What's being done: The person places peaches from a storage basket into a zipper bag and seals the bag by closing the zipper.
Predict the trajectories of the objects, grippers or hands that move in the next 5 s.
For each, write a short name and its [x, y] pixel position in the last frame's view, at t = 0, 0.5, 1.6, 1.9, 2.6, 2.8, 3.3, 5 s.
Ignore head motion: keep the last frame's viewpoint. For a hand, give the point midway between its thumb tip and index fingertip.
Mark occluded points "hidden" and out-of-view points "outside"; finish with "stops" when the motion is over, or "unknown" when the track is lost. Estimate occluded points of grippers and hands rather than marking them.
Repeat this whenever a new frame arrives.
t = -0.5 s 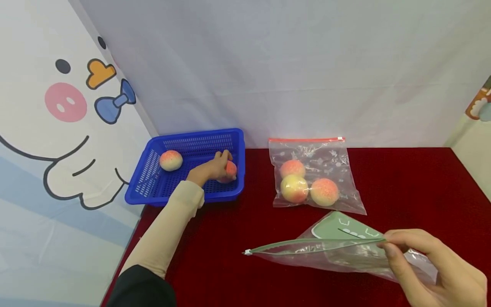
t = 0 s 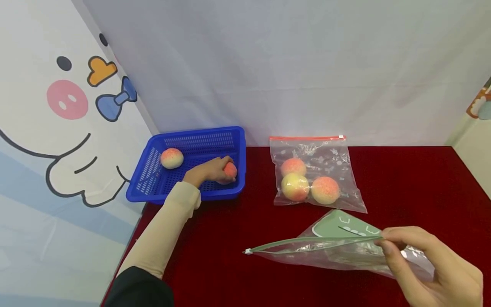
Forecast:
pink and yellow peach: [228, 171] [225, 169] [266, 209] [276, 227] [282, 241] [282, 238] [287, 246] [294, 224]
left hand: [232, 170] [230, 168] [270, 205] [279, 224] [284, 239] [284, 237] [290, 237] [297, 215]

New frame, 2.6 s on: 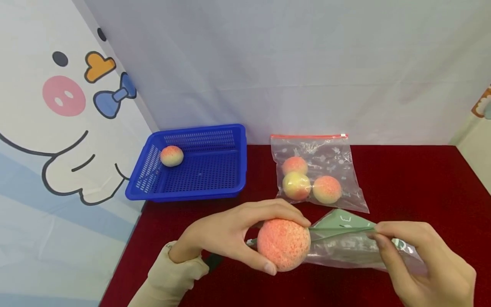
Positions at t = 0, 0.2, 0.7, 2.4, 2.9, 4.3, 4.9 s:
clear zipper bag with green trim: [341, 243] [345, 244] [349, 246] [346, 244] [346, 240] [352, 245] [350, 255]
pink and yellow peach: [284, 243] [284, 241] [289, 249] [297, 227] [282, 208] [300, 243] [306, 245]
left hand: [286, 242] [287, 240] [292, 239] [300, 217] [284, 201] [301, 231] [308, 235]
right hand: [367, 229] [370, 236] [365, 232] [381, 211] [382, 205] [370, 218] [367, 233]

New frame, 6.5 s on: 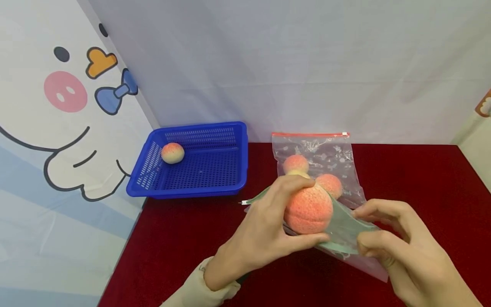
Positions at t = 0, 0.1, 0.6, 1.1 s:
clear zipper bag with green trim: [341, 230] [342, 233] [342, 233] [349, 245]
pink and yellow peach: [308, 209] [308, 211] [311, 222] [309, 238]
left hand: [313, 209] [315, 211] [316, 218] [311, 230]
right hand: [352, 233] [356, 235] [350, 227] [352, 220]

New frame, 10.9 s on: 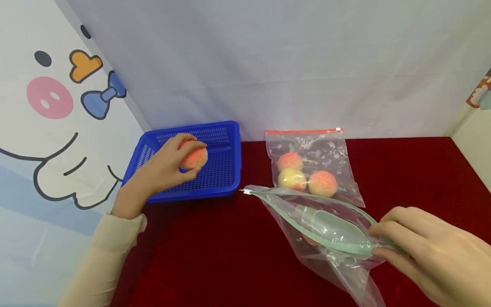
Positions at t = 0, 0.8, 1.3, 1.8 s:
pink and yellow peach: [193, 155] [223, 170] [254, 201] [279, 221]
left hand: [202, 158] [230, 176] [260, 207] [282, 222]

